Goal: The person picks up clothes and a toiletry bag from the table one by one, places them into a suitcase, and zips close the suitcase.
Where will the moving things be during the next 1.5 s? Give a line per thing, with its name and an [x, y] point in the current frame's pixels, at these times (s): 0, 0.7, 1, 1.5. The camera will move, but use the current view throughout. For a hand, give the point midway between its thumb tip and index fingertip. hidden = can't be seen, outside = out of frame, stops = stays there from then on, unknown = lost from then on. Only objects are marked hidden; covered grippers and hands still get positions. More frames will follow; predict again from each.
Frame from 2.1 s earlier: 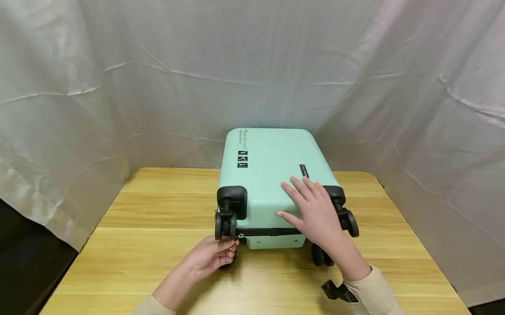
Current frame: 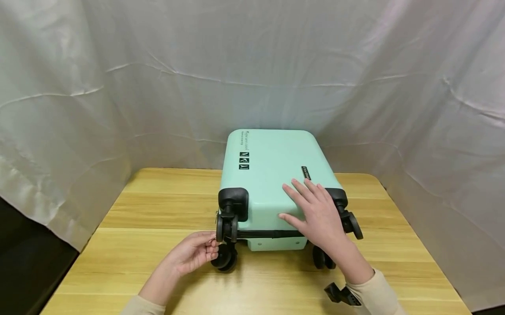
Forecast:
small metal suitcase zipper pull: [218, 242] [214, 229] [214, 224] [214, 217]
left hand: [218, 237] [212, 231] [212, 225] [212, 219]

